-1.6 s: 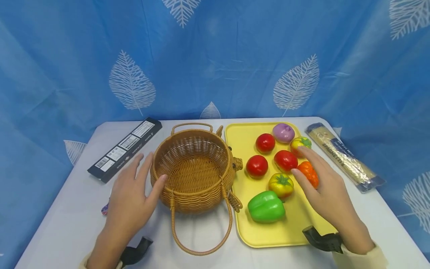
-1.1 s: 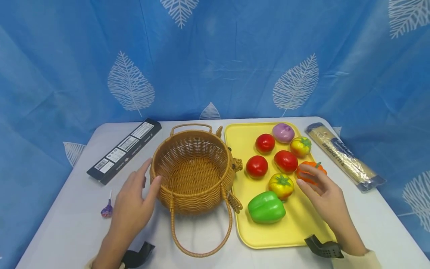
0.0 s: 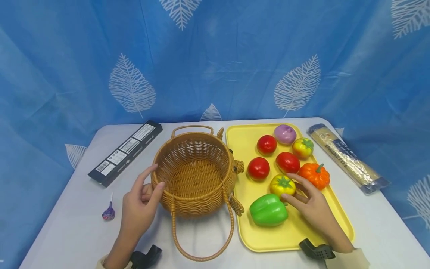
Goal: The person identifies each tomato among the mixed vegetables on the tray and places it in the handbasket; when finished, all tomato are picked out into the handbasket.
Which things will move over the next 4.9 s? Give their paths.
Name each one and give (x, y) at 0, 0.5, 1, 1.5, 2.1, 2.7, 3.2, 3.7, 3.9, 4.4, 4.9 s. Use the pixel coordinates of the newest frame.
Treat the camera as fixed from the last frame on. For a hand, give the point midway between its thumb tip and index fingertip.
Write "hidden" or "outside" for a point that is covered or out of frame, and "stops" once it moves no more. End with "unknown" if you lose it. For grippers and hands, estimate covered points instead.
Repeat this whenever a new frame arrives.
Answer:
red and yellow tomato: (282, 188) (283, 188) (284, 188) (286, 186) (284, 180) (270, 176) (247, 179) (239, 175) (234, 173) (218, 169) (208, 171)
right hand: (286, 185) (287, 184) (288, 184) (290, 183) (289, 177) (276, 173) (252, 175) (243, 172) (238, 170) (223, 166) (212, 167)

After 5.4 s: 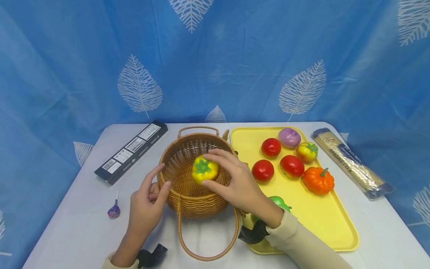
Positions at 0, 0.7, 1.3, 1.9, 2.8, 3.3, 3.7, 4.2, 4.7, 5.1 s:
red and yellow tomato: (205, 170) (220, 174) stops
red and yellow tomato: (263, 171) (263, 171) (263, 171) (263, 171) (264, 171) (265, 171) (265, 170) (266, 168) (267, 166) (267, 163)
right hand: (203, 170) (222, 171) (269, 151) (273, 158) (265, 168) (265, 169) (266, 169) (268, 167) (269, 165) (270, 163)

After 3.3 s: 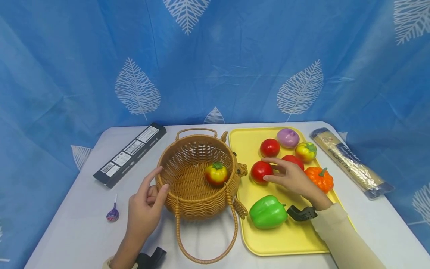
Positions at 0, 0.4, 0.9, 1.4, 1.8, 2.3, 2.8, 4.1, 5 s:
red and yellow tomato: (261, 172) (262, 172) (263, 169) (263, 167) (262, 165) (261, 163) (254, 166) (219, 169) (199, 181)
right hand: (263, 170) (264, 169) (266, 167) (267, 165) (268, 163) (268, 161) (261, 164) (224, 167) (198, 181)

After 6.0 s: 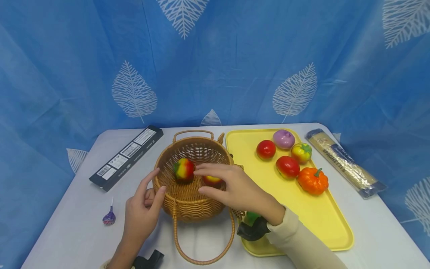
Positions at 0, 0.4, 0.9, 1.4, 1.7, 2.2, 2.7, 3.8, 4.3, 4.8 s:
red and yellow tomato: (288, 167) (288, 167) (288, 167) (288, 167) (288, 167) (288, 167) (288, 166) (281, 159) (277, 156) (272, 153)
right hand: (198, 183) (234, 158) (275, 140) (290, 147) (289, 154) (287, 158) (284, 163) (280, 156) (278, 152) (274, 150)

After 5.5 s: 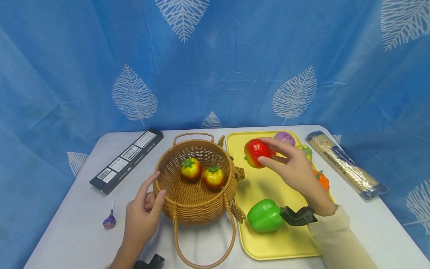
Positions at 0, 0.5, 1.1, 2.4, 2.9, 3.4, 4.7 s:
red and yellow tomato: (257, 153) (247, 151) (227, 159) (208, 199) stops
right hand: (262, 150) (254, 148) (233, 156) (208, 183) (238, 155) (296, 128) (306, 145)

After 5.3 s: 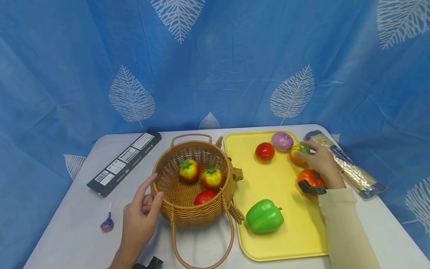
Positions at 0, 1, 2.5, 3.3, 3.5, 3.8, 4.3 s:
red and yellow tomato: (300, 155) (301, 146) (256, 152) (234, 165) (230, 168) (222, 171) (206, 185)
right hand: (300, 148) (301, 138) (257, 147) (234, 163) (230, 166) (220, 170) (207, 180)

